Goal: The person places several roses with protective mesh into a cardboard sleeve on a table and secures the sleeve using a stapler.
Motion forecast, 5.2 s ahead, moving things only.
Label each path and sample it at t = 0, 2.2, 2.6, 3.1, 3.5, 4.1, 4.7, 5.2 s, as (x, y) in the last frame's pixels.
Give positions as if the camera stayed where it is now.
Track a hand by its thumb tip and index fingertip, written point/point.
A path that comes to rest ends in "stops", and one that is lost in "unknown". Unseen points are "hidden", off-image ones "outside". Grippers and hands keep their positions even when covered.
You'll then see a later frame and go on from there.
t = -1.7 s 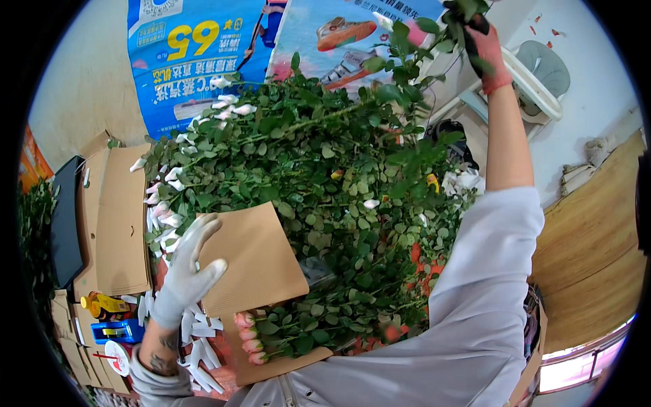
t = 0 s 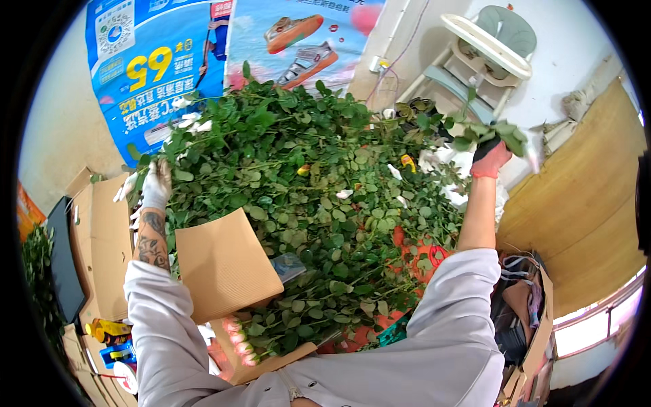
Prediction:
single pink rose stem: (488, 132) (274, 301) (256, 302) (251, 308) (250, 307) (250, 310) (248, 311) (243, 316)
white mesh bud sleeve: (533, 151) (249, 309) (231, 310) (234, 315) (231, 314) (231, 316) hidden hidden
left hand: (150, 162)/(156, 158) (257, 345)/(243, 322) (258, 354)/(245, 330) (264, 361)/(252, 338) (245, 345)/(237, 329) (217, 318)/(219, 321) (246, 340)/(244, 327) (251, 346)/(243, 324)
right hand: (498, 128)/(499, 123) (273, 312)/(272, 309) (267, 307)/(259, 303) (260, 317)/(257, 311) (259, 317)/(251, 312) (260, 316)/(246, 309) (259, 315)/(253, 310) (275, 355)/(272, 346)

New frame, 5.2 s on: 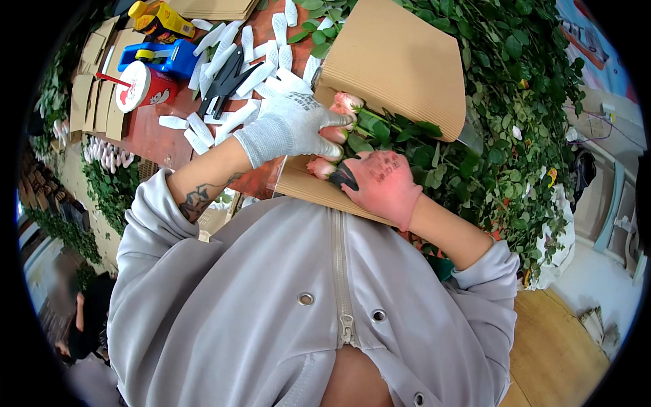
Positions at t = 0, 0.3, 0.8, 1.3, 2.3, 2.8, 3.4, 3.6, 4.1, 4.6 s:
corrugated cardboard sleeve: (392, 83) (392, 83) (398, 76) (357, 166) (385, 127) (392, 131) (375, 144) (381, 150) (360, 159) (367, 131)
small cardboard piece: (116, 120) (116, 120) (116, 120) (116, 120) (116, 120) (121, 108) (79, 185) (330, 130) (336, 141) (342, 136)
left hand: (334, 151)/(346, 120) (328, 151)/(347, 118) (306, 121)/(318, 89) (296, 212)/(320, 189) (272, 6)/outside (134, 118)/(107, 117) (89, 180)/(84, 173) (261, 135)/(265, 126) (307, 179)/(314, 155) (317, 197)/(320, 188)
right hand: (348, 185)/(355, 172) (334, 178)/(343, 165) (462, 72)/(463, 63) (418, 178)/(387, 149) (338, 175)/(341, 138) (345, 176)/(347, 139) (323, 174)/(328, 127) (323, 172)/(325, 128) (366, 144)/(360, 140) (365, 136)/(375, 141)

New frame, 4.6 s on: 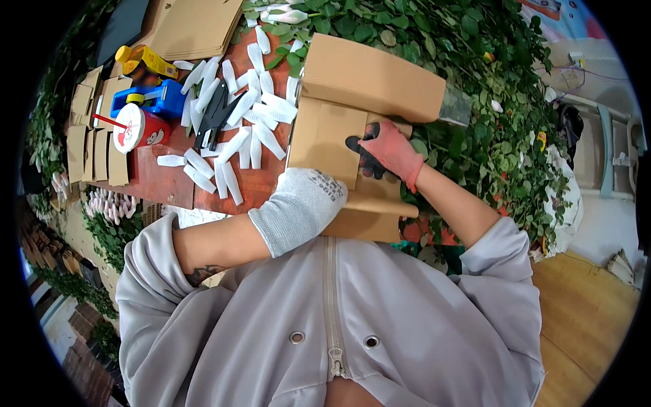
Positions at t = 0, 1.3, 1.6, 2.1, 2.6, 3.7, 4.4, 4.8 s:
corrugated cardboard sleeve: (356, 137) (357, 138) (351, 143) (365, 115) stops
bunch of pink roses: hidden outside outside outside outside (501, 15) (587, 38) hidden
left hand: (322, 206)/(322, 196) (324, 198)/(330, 187) (324, 199)/(336, 191) outside outside outside outside outside
right hand: (355, 141)/(365, 145) outside outside outside outside outside unknown

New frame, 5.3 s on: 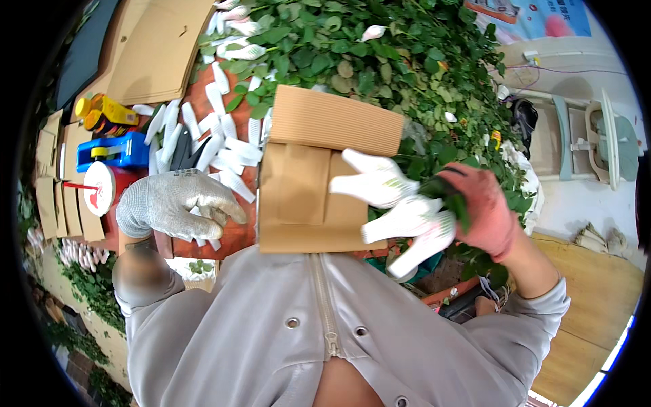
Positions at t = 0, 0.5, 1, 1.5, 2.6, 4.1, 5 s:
bunch of pink roses: (442, 198) (336, 199) (345, 194) (344, 191) (344, 199) (342, 193) (344, 190)
white mesh bud sleeve: hidden (298, 218) (302, 219) (303, 219) (276, 223) (274, 225) (277, 221)
white mesh bud sleeve: hidden hidden hidden hidden (317, 184) (306, 195) (308, 187)
left hand: (220, 233)/(235, 219) (274, 212)/(285, 178) (274, 185)/(276, 159) (263, 188)/(263, 169) (258, 227)/(278, 208) (269, 212)/(276, 200) (275, 193)/(281, 175)
right hand: (440, 209)/(432, 173) (366, 237)/(357, 182) (351, 194)/(348, 174) (353, 212)/(345, 181) (358, 202)/(348, 177) (335, 208)/(332, 185) (315, 237)/(314, 215)

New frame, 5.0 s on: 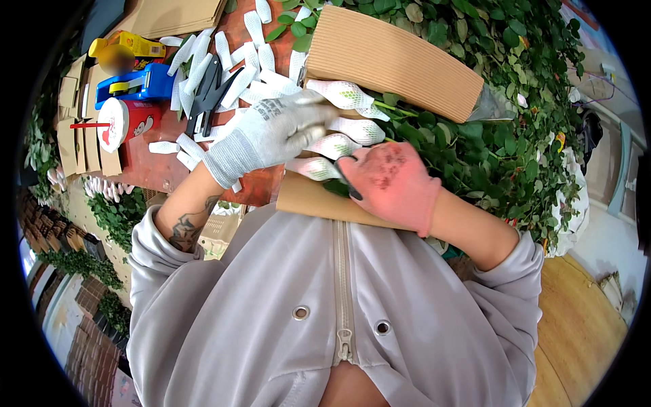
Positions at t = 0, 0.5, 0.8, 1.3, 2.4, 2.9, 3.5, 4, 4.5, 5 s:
white mesh bud sleeve: (313, 168) (320, 168) (322, 167) (321, 172) (319, 170) (272, 108) hidden hidden hidden hidden
left hand: (317, 133)/(328, 114) (331, 115)/(318, 112) (327, 118)/(308, 117) (314, 142)/(305, 135) (299, 139)/(292, 133) (245, 129)/(245, 115) (325, 215)/(329, 189) (313, 193)/(330, 165) (299, 147)/(311, 132) (261, 135)/(270, 114)
right hand: (355, 196)/(359, 169) (363, 187)/(354, 154) (366, 186)/(361, 161) (368, 191)/(369, 168) (354, 189)/(360, 169) (356, 189)/(362, 173) (371, 185)/(369, 158) (369, 176)/(363, 162) (368, 169)/(367, 161) (365, 170)/(362, 161)

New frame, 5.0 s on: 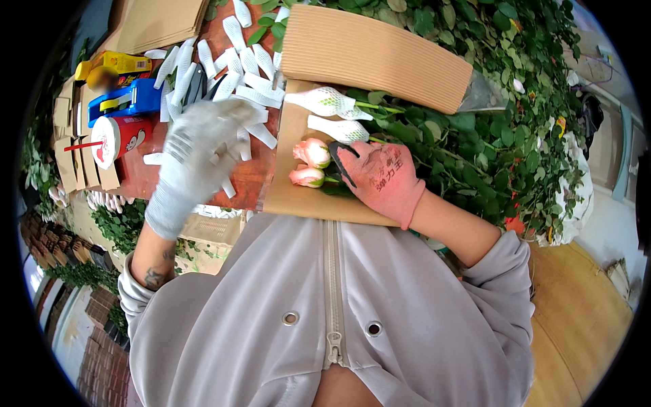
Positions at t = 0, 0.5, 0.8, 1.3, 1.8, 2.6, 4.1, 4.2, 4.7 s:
white mesh bud sleeve: (339, 129) (337, 142) (316, 131) (320, 131) hidden hidden hidden hidden hidden
white mesh bud sleeve: (355, 114) (355, 114) (355, 114) (355, 114) (355, 114) (331, 114) (330, 115) (330, 116) (245, 76)
left hand: (245, 143)/(252, 121) (325, 219)/(319, 177) (324, 219)/(322, 174) (284, 134)/(294, 122) (315, 179)/(324, 135) (308, 124)/(308, 105) (310, 117)/(301, 120) (307, 114)/(299, 119) (215, 91)/(217, 84)
right hand: (355, 169)/(351, 160) (376, 166)/(380, 142) (359, 152)/(355, 131) (358, 149)/(355, 134) (371, 158)/(369, 132) (370, 136)/(362, 110) (364, 129)/(362, 114) (365, 130)/(362, 115) (363, 136)/(359, 117)

